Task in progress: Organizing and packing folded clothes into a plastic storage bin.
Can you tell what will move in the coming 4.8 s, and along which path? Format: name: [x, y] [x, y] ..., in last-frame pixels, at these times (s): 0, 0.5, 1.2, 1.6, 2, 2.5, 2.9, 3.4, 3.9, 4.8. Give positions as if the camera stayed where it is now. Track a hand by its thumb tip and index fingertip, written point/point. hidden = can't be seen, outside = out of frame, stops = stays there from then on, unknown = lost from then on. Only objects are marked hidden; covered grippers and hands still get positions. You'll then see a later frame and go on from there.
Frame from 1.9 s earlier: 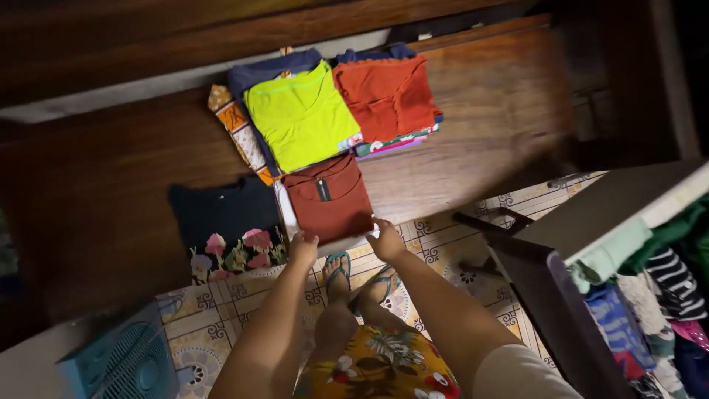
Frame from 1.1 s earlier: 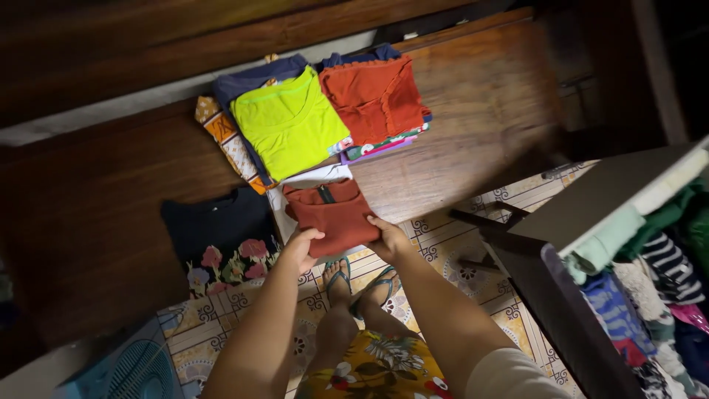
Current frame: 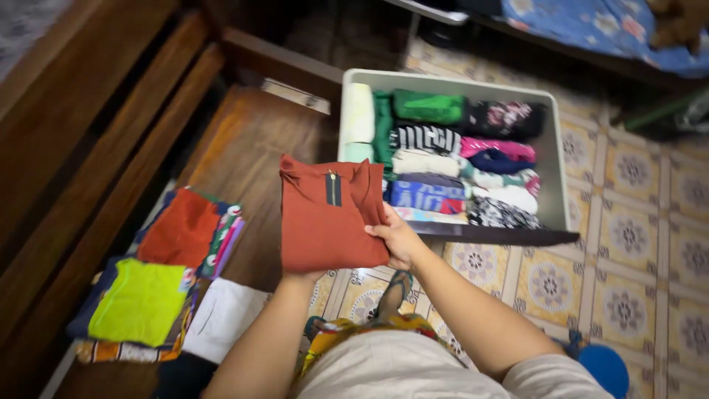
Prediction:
rust-red zippered top: [332, 217] [406, 197] [422, 182] [409, 170] [406, 171] [403, 191] [406, 215] [415, 202] [468, 164] [481, 151]
left hand: [300, 223]/[318, 209] [382, 190]/[405, 183] [413, 178]/[422, 175] [401, 170]/[410, 171] [391, 169]/[407, 169] [408, 187]/[405, 173] [405, 223]/[422, 198] [396, 193]/[399, 192] [453, 162]/[453, 151] [465, 141]/[458, 141]
right hand: [367, 230]/[365, 197] [433, 237]/[436, 203] [437, 187]/[434, 179] [416, 199]/[431, 167] [418, 178]/[424, 159] [417, 186]/[418, 178] [434, 216]/[427, 172] [446, 197]/[447, 181] [499, 168]/[502, 153] [513, 154]/[503, 135]

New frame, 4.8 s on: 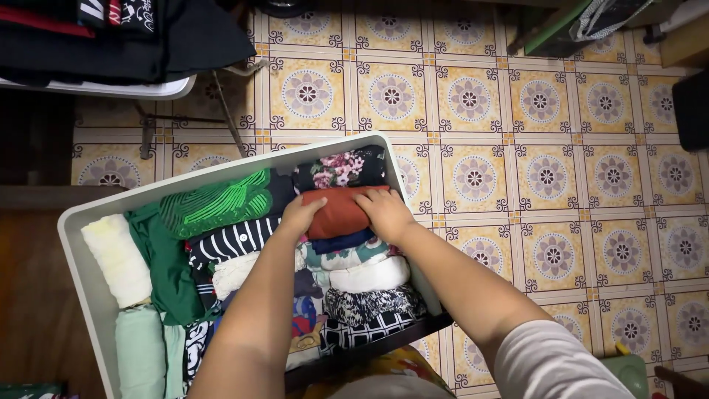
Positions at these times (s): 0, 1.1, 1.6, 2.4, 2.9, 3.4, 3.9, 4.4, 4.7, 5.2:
rust-red zippered top: [342, 211] [345, 201] [346, 200] [337, 230] stops
left hand: [323, 200]/[320, 195] [333, 230]/[332, 183] [338, 235]/[335, 188] [271, 288]/[252, 251] outside outside outside outside outside outside
right hand: [371, 218]/[355, 195] [366, 226]/[362, 177] [351, 218]/[356, 186] [281, 278]/[271, 242] outside/[89, 388] outside outside outside outside outside

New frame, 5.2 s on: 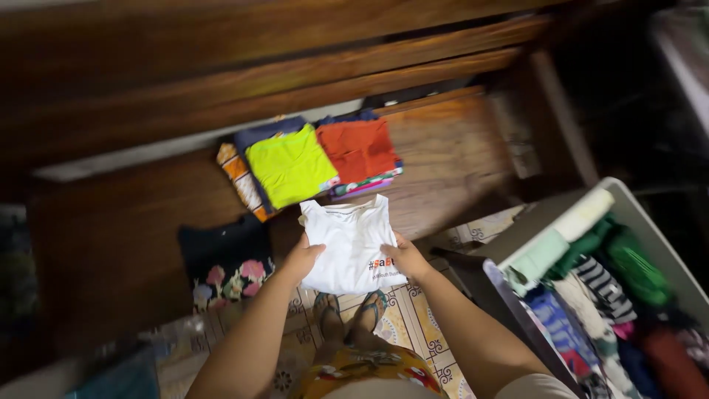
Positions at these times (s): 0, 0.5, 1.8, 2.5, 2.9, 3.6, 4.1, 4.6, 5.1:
white T-shirt with lettering: [350, 245] [433, 273] [551, 355] [576, 362] [562, 352] [570, 354] [579, 358] [553, 342] [576, 354]
left hand: [325, 246]/[320, 227] [405, 263]/[405, 235] outside/[559, 386] [527, 362]/[538, 370] [525, 349]/[533, 348] [539, 352]/[545, 351] [568, 346]/[582, 344] [536, 346]/[515, 329] [575, 364]/[552, 335]
right hand: [381, 248]/[377, 233] [463, 298]/[464, 276] [541, 386]/[543, 376] outside/[587, 397] [550, 392]/[558, 374] [566, 385]/[574, 367] [555, 381]/[560, 356] [572, 374]/[575, 352] [581, 379]/[585, 358]

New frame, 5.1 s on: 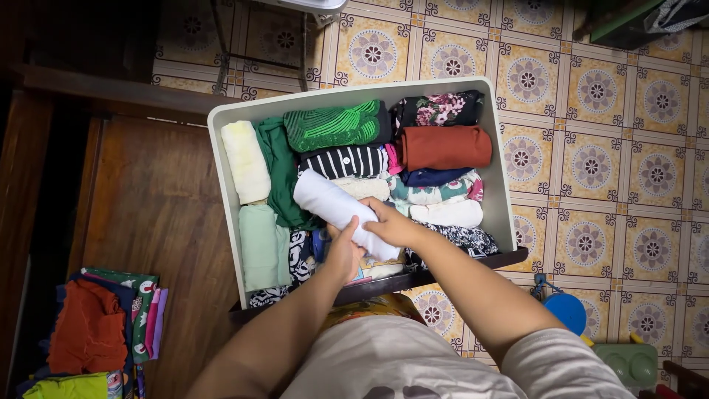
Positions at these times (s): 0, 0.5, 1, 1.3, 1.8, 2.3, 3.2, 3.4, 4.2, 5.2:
white T-shirt with lettering: [346, 215] [347, 220] [351, 242] [360, 233] [350, 245] [349, 224] [349, 193] [352, 190] [345, 189] [338, 176]
left hand: [354, 219]/[340, 209] [349, 236]/[341, 206] [344, 260]/[351, 226] [310, 245]/[324, 230] [309, 254]/[303, 237] [308, 231]/[296, 212] [316, 196]/[301, 182] [315, 194]/[308, 170] [331, 219]/[325, 187] [211, 316]/[187, 302]
right hand: [364, 227]/[354, 207] [368, 218]/[373, 200] [381, 218]/[379, 206] [407, 221]/[398, 211] [393, 253]/[398, 232] [392, 234]/[394, 211] [375, 191]/[384, 177] [378, 191]/[392, 163] [374, 212]/[373, 181] [242, 298]/[207, 283]

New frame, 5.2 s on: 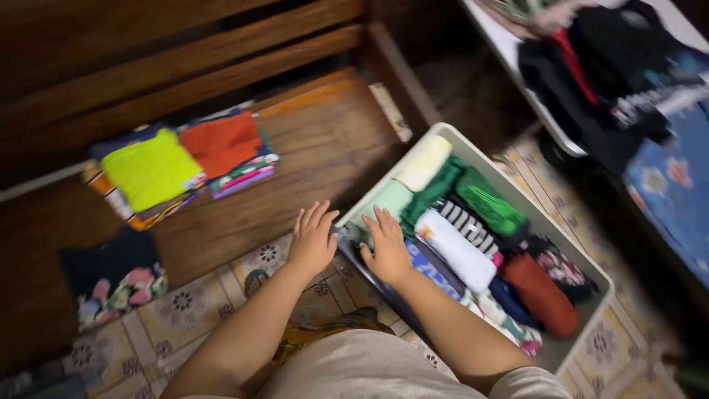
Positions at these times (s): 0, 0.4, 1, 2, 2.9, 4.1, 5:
dark T-shirt with pink flowers: [114, 279] [114, 279] [114, 279] [136, 260] [203, 210] [406, 292] [415, 290]
left hand: [334, 235]/[335, 212] [229, 231]/[222, 208] [126, 268]/[103, 256] [116, 276]/[124, 282] [184, 217]/[186, 200] [380, 273]/[385, 248] [365, 312]/[385, 307]
right hand: [364, 248]/[364, 216] [258, 237]/[245, 207] [179, 259]/[183, 229] [169, 252]/[176, 251] [242, 213]/[252, 198] [419, 315]/[429, 310] [393, 353]/[399, 328]

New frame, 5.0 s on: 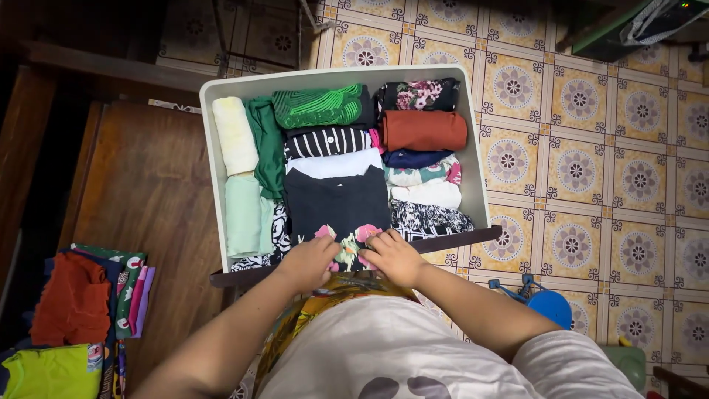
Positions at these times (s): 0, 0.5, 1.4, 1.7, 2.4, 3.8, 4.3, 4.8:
dark T-shirt with pink flowers: [339, 216] [339, 214] [339, 216] [339, 213] [337, 218] [349, 233] [369, 215] [386, 208]
left hand: [327, 271]/[337, 251] [326, 241]/[331, 235] [334, 228]/[340, 225] [331, 216]/[336, 211] [338, 232]/[343, 225] [349, 231]/[351, 220] [332, 223]/[332, 214] [347, 219]/[352, 218]
right hand: [377, 271]/[361, 252] [370, 240]/[362, 238] [360, 259]/[349, 234] [362, 240]/[350, 226] [357, 228]/[342, 215] [365, 199]/[362, 201] [404, 189]/[392, 197] [425, 193]/[418, 188]

